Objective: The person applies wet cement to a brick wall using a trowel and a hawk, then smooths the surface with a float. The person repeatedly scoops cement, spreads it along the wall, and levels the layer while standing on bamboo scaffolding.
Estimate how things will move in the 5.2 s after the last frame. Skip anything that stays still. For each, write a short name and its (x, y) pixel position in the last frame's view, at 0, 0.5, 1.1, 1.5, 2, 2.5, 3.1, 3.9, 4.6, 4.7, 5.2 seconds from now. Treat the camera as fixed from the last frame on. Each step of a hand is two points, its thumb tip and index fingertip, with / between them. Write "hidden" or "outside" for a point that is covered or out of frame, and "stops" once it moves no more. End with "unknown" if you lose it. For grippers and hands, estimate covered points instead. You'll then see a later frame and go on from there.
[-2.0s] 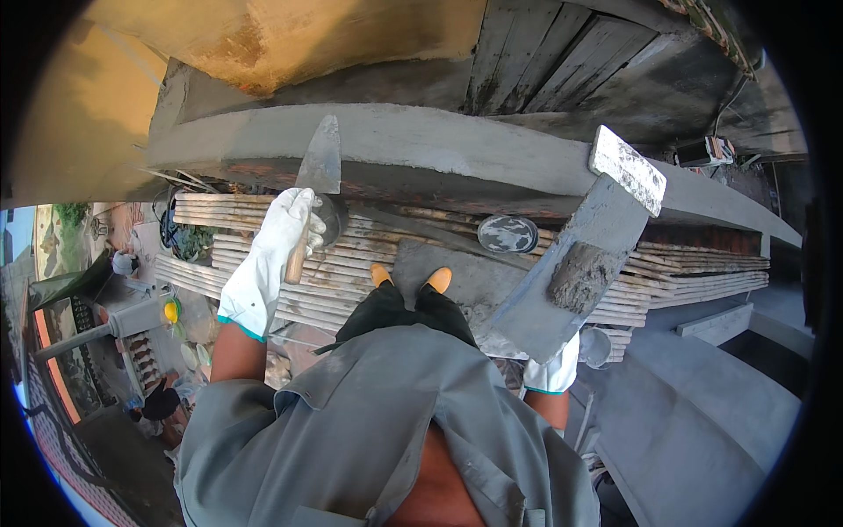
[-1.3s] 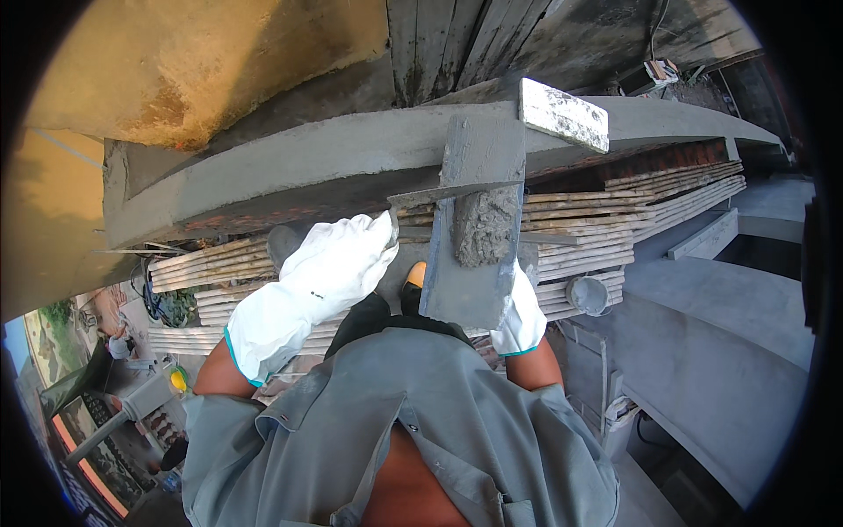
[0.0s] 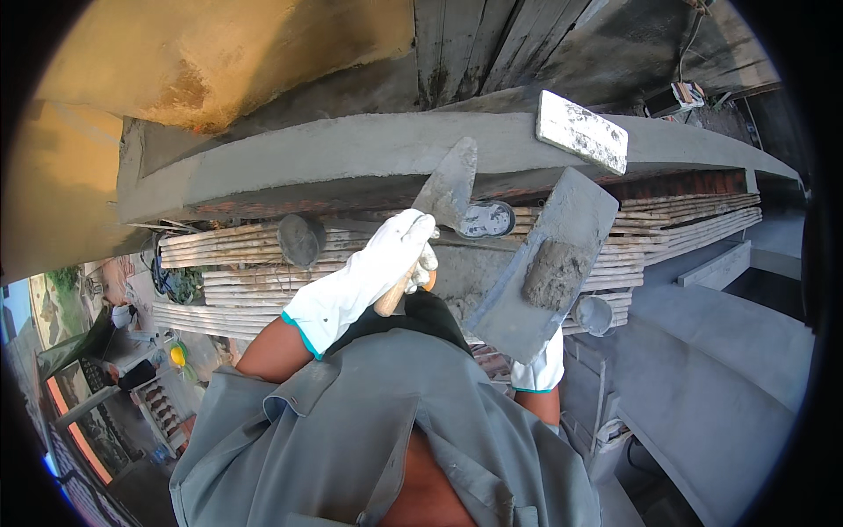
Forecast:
pointed trowel with wooden handle: (443, 202) (264, 215) (301, 184) (278, 143) (273, 167) (351, 163) (407, 154) (326, 137) (389, 143) (382, 148) (365, 186)
rectangular steel plastering float: (547, 266) (513, 237) (370, 205) (355, 235) (478, 198) (542, 223) hidden hidden (523, 239) (526, 237) (548, 242)
left hand: (425, 222)/(427, 239) (259, 231)/(266, 238) (277, 232)/(273, 210) (262, 171)/(256, 164) (262, 186)/(263, 202) (334, 174)/(340, 195) (382, 205)/(370, 195) (305, 170)/(292, 176) (358, 167)/(346, 170) (355, 168)/(343, 177) (350, 197)/(358, 217)
right hand: (540, 316)/(533, 299) (502, 305)/(506, 284) (389, 219)/(359, 214) (365, 247)/(338, 246) (486, 246)/(464, 231) (534, 282)/(522, 268) unknown

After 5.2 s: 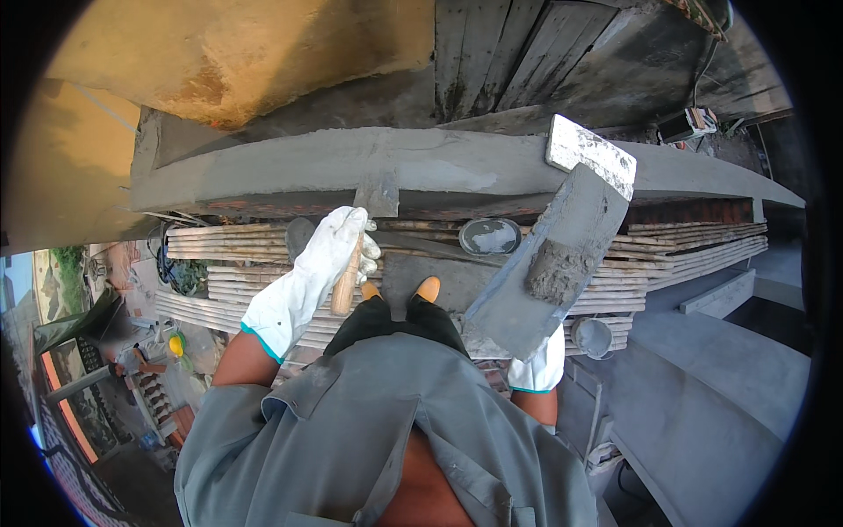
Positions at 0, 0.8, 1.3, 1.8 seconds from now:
pointed trowel with wooden handle: (375, 198) (371, 169) (218, 181) (164, 193)
rectangular steel plastering float: (551, 263) (552, 261) (462, 230) (322, 221)
left hand: (360, 207)/(367, 227) (362, 190)/(354, 205) (209, 197)/(213, 207) (159, 216)/(160, 220)
right hand: (520, 321)/(521, 305) (526, 323)/(532, 303) (460, 290)/(462, 270) (319, 287)/(321, 270)

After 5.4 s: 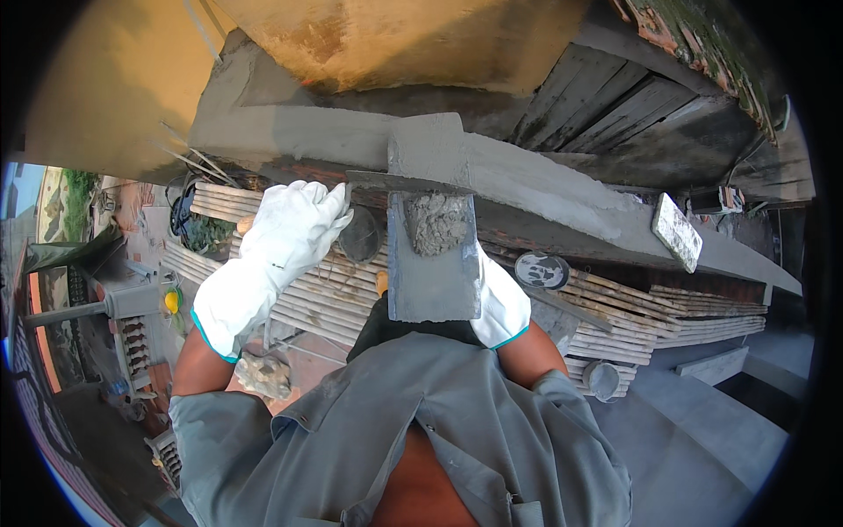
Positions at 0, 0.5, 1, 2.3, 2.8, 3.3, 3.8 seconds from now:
pointed trowel with wooden handle: (379, 182) (379, 116) (374, 148) (296, 160) (499, 195) (349, 153) (225, 141)
rectangular steel plastering float: hidden (418, 252) (542, 232) (580, 268) (585, 269) (573, 249) (490, 216)
left hand: (342, 216)/(339, 196) (355, 143)/(344, 141) (351, 161)/(338, 172) (287, 168)/(291, 185) (479, 196)/(470, 199) (329, 181)/(326, 179) (206, 169)/(208, 164)

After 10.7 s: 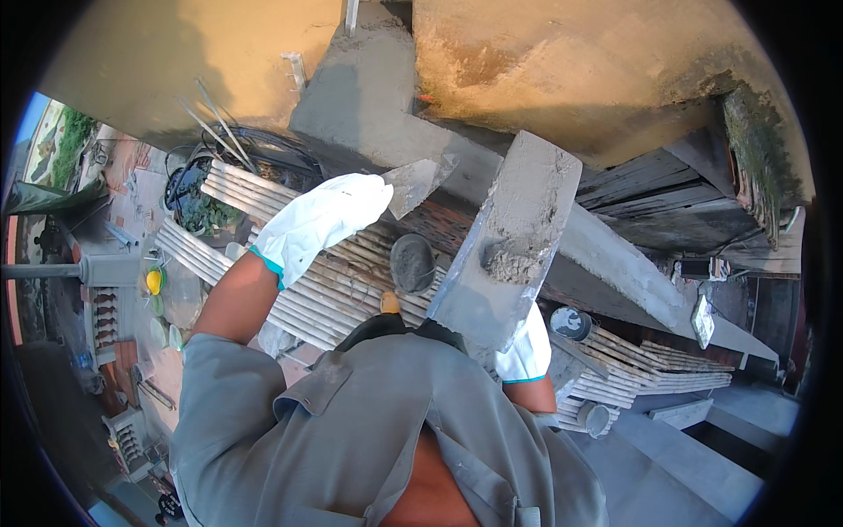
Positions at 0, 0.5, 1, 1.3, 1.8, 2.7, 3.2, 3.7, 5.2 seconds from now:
pointed trowel with wooden handle: (410, 187) (423, 188) (447, 169) (447, 240) (363, 157) (246, 255) (283, 217) (318, 216) (438, 245)
rectangular steel plastering float: hidden hidden (491, 226) (499, 217) (497, 277) (356, 129) (565, 232) (639, 310) (656, 320)
left hand: (385, 190)/(370, 192) (392, 182)/(368, 199) (416, 187)/(390, 185) (423, 253)/(400, 267) (341, 182)/(326, 202) (244, 281)/(248, 296) (275, 241)/(274, 258) (306, 242)/(301, 258) (414, 268)/(405, 277)

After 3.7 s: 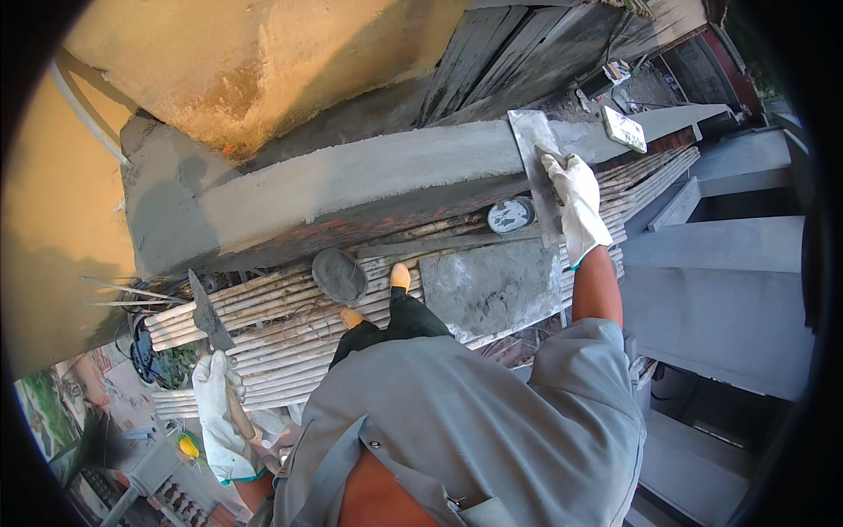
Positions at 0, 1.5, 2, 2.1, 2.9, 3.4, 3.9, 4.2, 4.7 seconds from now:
pointed trowel with wooden handle: (211, 324) (301, 274) (300, 269) (305, 264) (279, 292) (244, 326) (226, 333) (198, 310) (302, 266)
rectangular steel plastering float: (543, 171) (573, 164) (539, 164) (520, 173) (561, 173) (317, 185) (364, 200) (491, 192) (572, 224)
left hand: (217, 351)/(226, 363) (294, 310)/(296, 321) (295, 306)/(293, 317) (296, 301)/(294, 312) (273, 327)/(273, 338) (246, 360)/(248, 364) (227, 364)/(231, 366) (201, 339)/(205, 347) (283, 305)/(278, 313)
right hand: (544, 158)/(557, 164) (581, 159)/(589, 162) (547, 158)/(557, 161) (536, 173)/(545, 172) (562, 158)/(576, 167) (320, 191)/(336, 172) (367, 196)/(388, 174) (492, 182)/(516, 179) (588, 221)/(587, 229)

